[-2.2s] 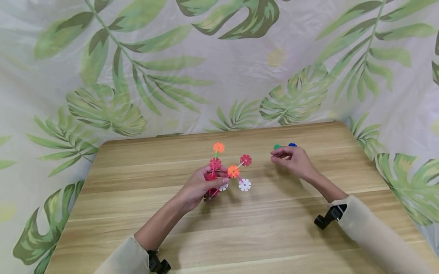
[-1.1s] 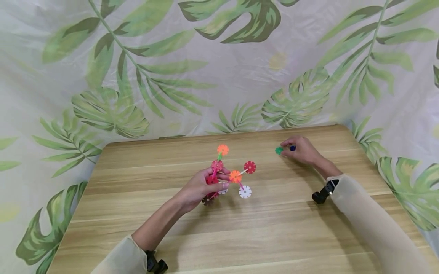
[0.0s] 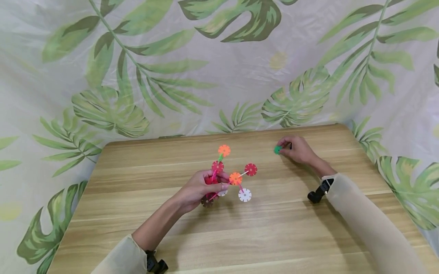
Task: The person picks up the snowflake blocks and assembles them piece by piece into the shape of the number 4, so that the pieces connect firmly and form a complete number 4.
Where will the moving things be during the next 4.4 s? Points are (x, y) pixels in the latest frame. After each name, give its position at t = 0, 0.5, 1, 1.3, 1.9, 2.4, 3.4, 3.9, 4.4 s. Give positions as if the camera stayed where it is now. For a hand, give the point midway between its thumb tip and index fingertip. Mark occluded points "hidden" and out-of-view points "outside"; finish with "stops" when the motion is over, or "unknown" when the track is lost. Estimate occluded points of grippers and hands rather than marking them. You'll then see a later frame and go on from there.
multicolored snowflake block assembly: (233, 180) (232, 178) (232, 177) (233, 178) (235, 183) (237, 187) stops
green snowflake block: (278, 150) (268, 151) (256, 152) (250, 153) (241, 165) (239, 172) (237, 175) stops
left hand: (221, 181) (221, 181) (222, 182) (222, 182) (222, 187) stops
right hand: (269, 149) (260, 149) (249, 150) (244, 150) (234, 160) (231, 167) (230, 170) (233, 177) (230, 183)

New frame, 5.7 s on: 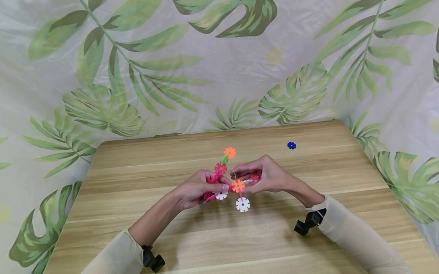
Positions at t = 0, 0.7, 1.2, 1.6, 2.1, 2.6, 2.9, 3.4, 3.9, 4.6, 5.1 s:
blue snowflake block: (292, 145) (292, 145) (292, 145) (292, 145) (292, 145) (292, 145) (292, 145) (291, 146) (292, 146) (290, 145) (279, 147)
right hand: (229, 181) (229, 179) (239, 175) (255, 165) (272, 151) (282, 145) (283, 145) (283, 146) (284, 147) (283, 145) (272, 145)

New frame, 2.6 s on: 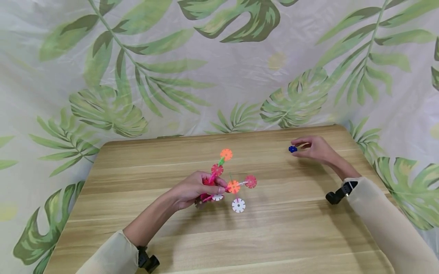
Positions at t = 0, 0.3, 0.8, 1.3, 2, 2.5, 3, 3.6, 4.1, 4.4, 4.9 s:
blue snowflake block: (292, 149) (292, 149) (293, 149) (293, 149) (291, 148) (281, 150) (268, 154) (253, 162) (246, 168) (244, 169) (240, 170)
right hand: (283, 148) (285, 148) (285, 149) (285, 150) (284, 148) (273, 148) (260, 153) (246, 161) (239, 166) (237, 167) (234, 166)

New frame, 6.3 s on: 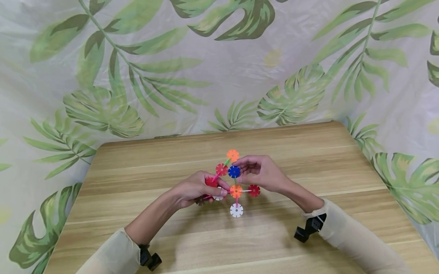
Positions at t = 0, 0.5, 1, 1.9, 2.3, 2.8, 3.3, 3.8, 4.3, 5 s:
left hand: (220, 191) (220, 189) (220, 189) (222, 189) (222, 182) (218, 172) (217, 172) (215, 174) (215, 180) (217, 178)

